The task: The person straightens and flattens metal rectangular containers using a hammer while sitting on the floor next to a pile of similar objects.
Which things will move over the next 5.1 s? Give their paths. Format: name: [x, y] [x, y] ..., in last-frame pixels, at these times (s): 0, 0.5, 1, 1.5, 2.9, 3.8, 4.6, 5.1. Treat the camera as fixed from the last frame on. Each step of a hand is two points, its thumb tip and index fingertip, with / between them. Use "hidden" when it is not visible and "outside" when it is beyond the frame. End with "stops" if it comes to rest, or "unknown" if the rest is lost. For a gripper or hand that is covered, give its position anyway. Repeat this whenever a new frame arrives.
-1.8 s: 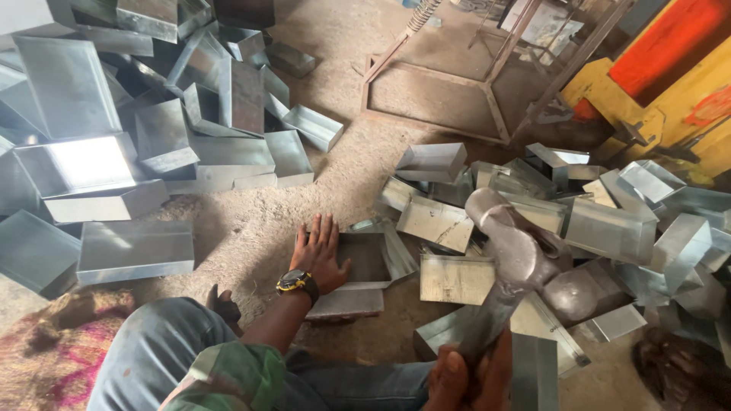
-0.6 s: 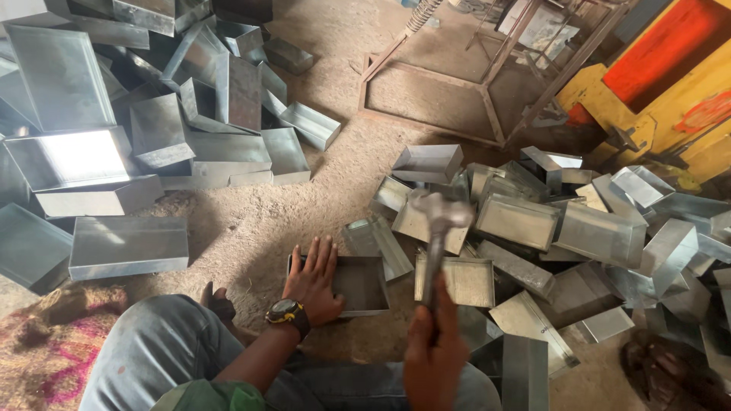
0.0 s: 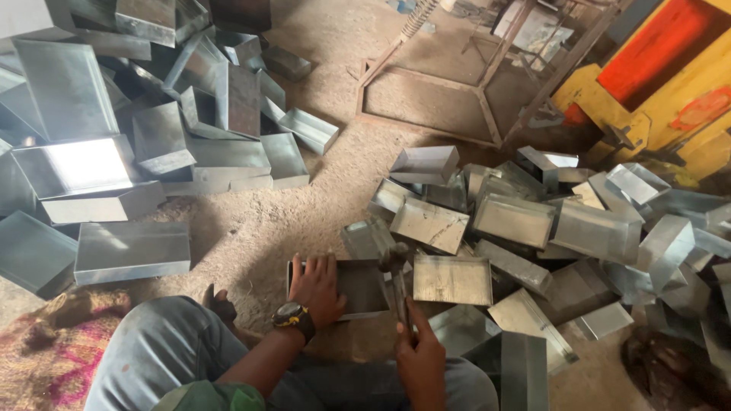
ball-peen hammer: [399, 288] [429, 291] [479, 266] [416, 298] [426, 292] [413, 293] [351, 296] [404, 300]
dull grey rectangular metal tray: [340, 289] [340, 293] [347, 268] [341, 260] [337, 268] [338, 277] [356, 285] [342, 279]
left hand: [342, 297]/[330, 254] [343, 308]/[349, 263] [364, 265]/[340, 224] [353, 261]/[333, 219] [332, 274]/[340, 256] [294, 296]/[275, 263] [302, 298]/[296, 276] [299, 283]/[281, 271]
right hand: [401, 328]/[411, 303] [423, 327]/[437, 308] [464, 329]/[491, 306] [415, 334]/[428, 315] [421, 337]/[429, 319] [420, 344]/[425, 320] [361, 352]/[366, 316] [403, 350]/[417, 326]

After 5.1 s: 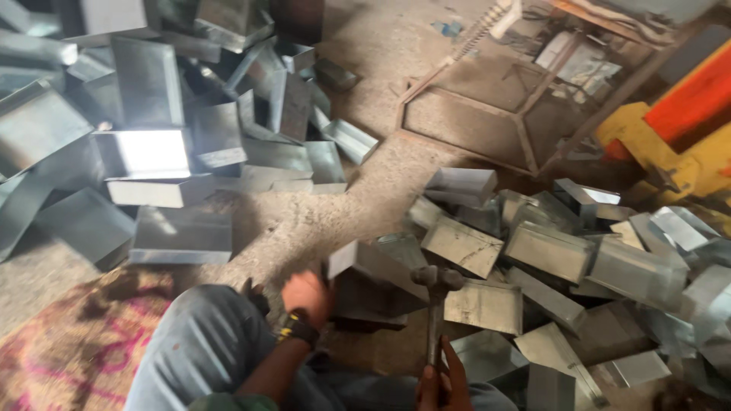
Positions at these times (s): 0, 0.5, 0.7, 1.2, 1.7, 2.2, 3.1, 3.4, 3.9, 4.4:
ball-peen hammer: [435, 311] [451, 304] [455, 310] [526, 288] [489, 295] [467, 292] [452, 306] [454, 303] [447, 321] [616, 324]
dull grey rectangular metal tray: [375, 283] [364, 288] [371, 293] [361, 284] [359, 287] [358, 282] [363, 287] [344, 303] [350, 293] [359, 281]
left hand: [334, 281]/[317, 268] [409, 307]/[395, 269] [386, 305]/[384, 261] [374, 289]/[366, 267] [372, 289]/[365, 267] [370, 287]/[365, 265] [373, 270]/[365, 262] [363, 288]/[349, 278] [366, 276]/[355, 266] [369, 293]/[369, 264]
right hand: [432, 359]/[446, 338] [445, 358]/[458, 336] [449, 362]/[463, 338] [485, 338]/[508, 313] [463, 362]/[484, 337] [453, 353]/[466, 329] [445, 358]/[458, 334] [446, 363]/[462, 337] [439, 369]/[452, 341] [568, 377]/[587, 343]

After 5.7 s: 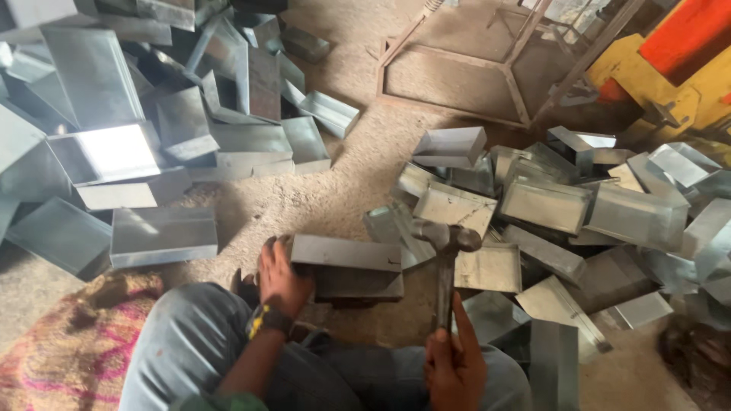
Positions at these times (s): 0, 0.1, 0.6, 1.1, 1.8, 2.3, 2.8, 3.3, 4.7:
ball-peen hammer: [445, 274] [443, 272] [403, 273] [371, 272] [469, 221] [451, 242] [449, 255] [439, 245] [453, 295]
dull grey rectangular metal tray: [346, 267] [358, 264] [373, 260] [374, 257] [337, 248] [347, 254] [354, 247] [348, 278] [240, 125]
left hand: [304, 265]/[282, 239] [312, 271]/[298, 243] [333, 270]/[318, 245] [336, 274]/[320, 246] [351, 234]/[352, 212] [356, 238]/[360, 220] [334, 245]/[328, 203] [324, 279]/[316, 282] [200, 139]/[204, 121]
right hand: [444, 330]/[459, 299] [436, 332]/[453, 300] [396, 329]/[416, 295] [382, 323]/[387, 284] [478, 309]/[493, 272] [468, 300]/[471, 258] [458, 306]/[459, 275] [440, 303]/[451, 268] [438, 299]/[453, 295]

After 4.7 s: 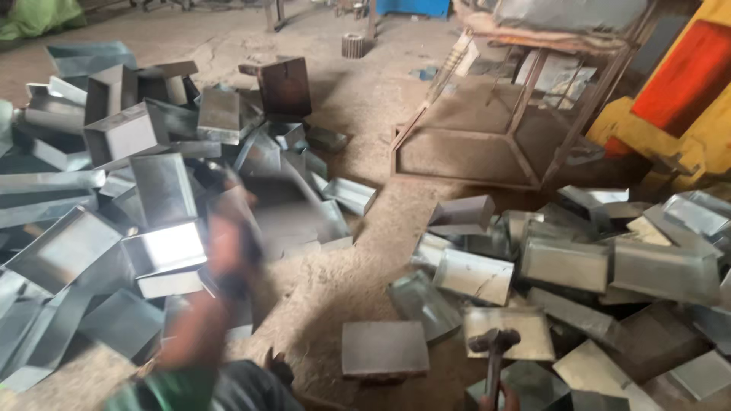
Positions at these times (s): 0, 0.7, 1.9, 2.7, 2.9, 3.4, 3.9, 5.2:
ball-peen hammer: [493, 365] [442, 375] [431, 397] [453, 372] [471, 341] [453, 331] [450, 330] [473, 340]
shiny bluish rectangular metal tray: [424, 305] [424, 305] [432, 294] [392, 327] [387, 319] [387, 328] [386, 329] [385, 313]
left hand: [248, 230]/[252, 213] [355, 319]/[343, 327] [410, 308]/[411, 307] [397, 327]/[382, 294] [395, 318]/[373, 280] [387, 344]/[378, 286] [385, 340]/[378, 287] [375, 292]/[370, 283]
right hand: [478, 371]/[494, 366] [431, 395]/[453, 381] outside/[442, 410] [433, 375]/[442, 376] [456, 363]/[474, 349] [444, 345]/[454, 359] [443, 339]/[448, 340] [467, 361]/[470, 375]

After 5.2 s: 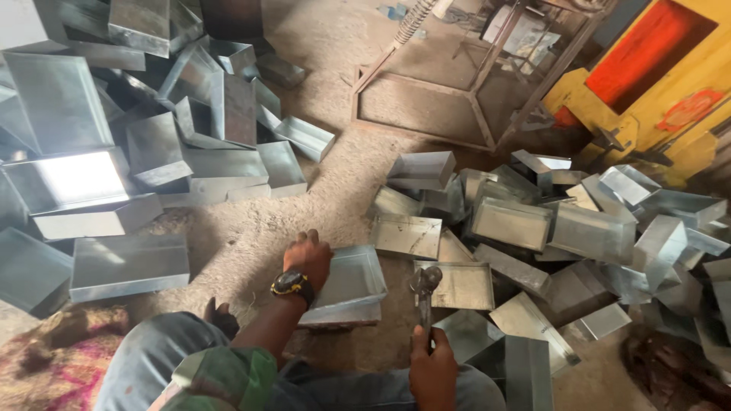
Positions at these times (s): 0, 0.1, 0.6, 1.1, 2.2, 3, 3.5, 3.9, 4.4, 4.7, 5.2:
ball-peen hammer: [425, 306] [426, 309] [428, 305] [444, 290] [400, 303] [440, 294] [435, 317] [471, 290] [421, 292] [423, 295] [413, 302]
shiny bluish rectangular metal tray: [340, 280] [342, 288] [349, 291] [353, 270] [346, 304] [350, 312] [352, 304] [341, 293] [338, 284] stops
left hand: [328, 256]/[322, 246] [319, 257]/[321, 244] [358, 293]/[343, 244] [360, 274]/[344, 229] [350, 317]/[338, 261] [352, 280]/[349, 259] [343, 276]/[344, 275] [343, 303]/[346, 271] [347, 298]/[345, 265] [346, 293]/[343, 268] [343, 291]/[341, 266]
right hand: [418, 326]/[419, 338] [419, 327]/[417, 337] [420, 323]/[419, 334] [429, 316]/[424, 324] [394, 317]/[402, 321] [434, 325]/[437, 315] [432, 330]/[433, 328] [474, 320]/[469, 312] [410, 319]/[411, 323] [425, 322]/[419, 316] [416, 323]/[399, 331]

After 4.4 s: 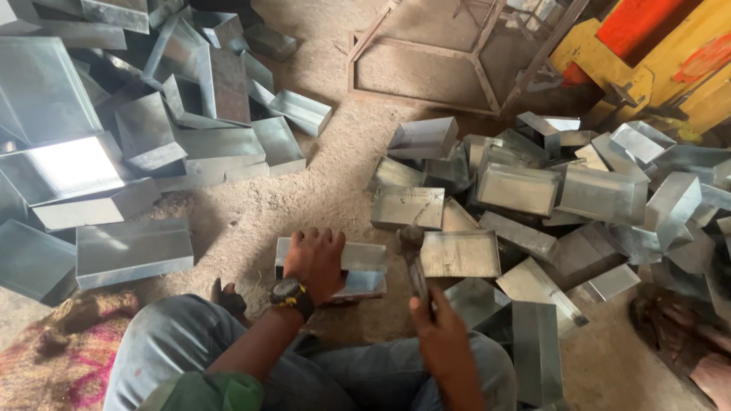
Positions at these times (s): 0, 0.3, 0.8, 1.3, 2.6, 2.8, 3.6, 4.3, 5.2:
ball-peen hammer: [416, 268] [418, 270] [408, 278] [426, 277] [340, 245] [359, 247] [356, 275] [442, 285] [432, 285]
shiny bluish rectangular metal tray: [332, 265] [333, 270] [330, 268] [333, 273] [378, 268] [376, 266] [375, 267] [305, 264] [333, 274]
left hand: [343, 278]/[339, 245] [341, 273]/[337, 249] [339, 271]/[335, 247] [317, 274]/[315, 233] [321, 281]/[317, 262] [318, 275]/[318, 256] [317, 278]/[315, 258] [334, 258]/[311, 229] [292, 281]/[264, 248]
right hand: [406, 295]/[408, 299] [421, 297]/[415, 291] [411, 298]/[396, 307] [432, 301]/[413, 306] [352, 267]/[358, 261] [366, 291]/[379, 270] [355, 313]/[366, 284] [439, 309]/[450, 292] [431, 313]/[440, 292]

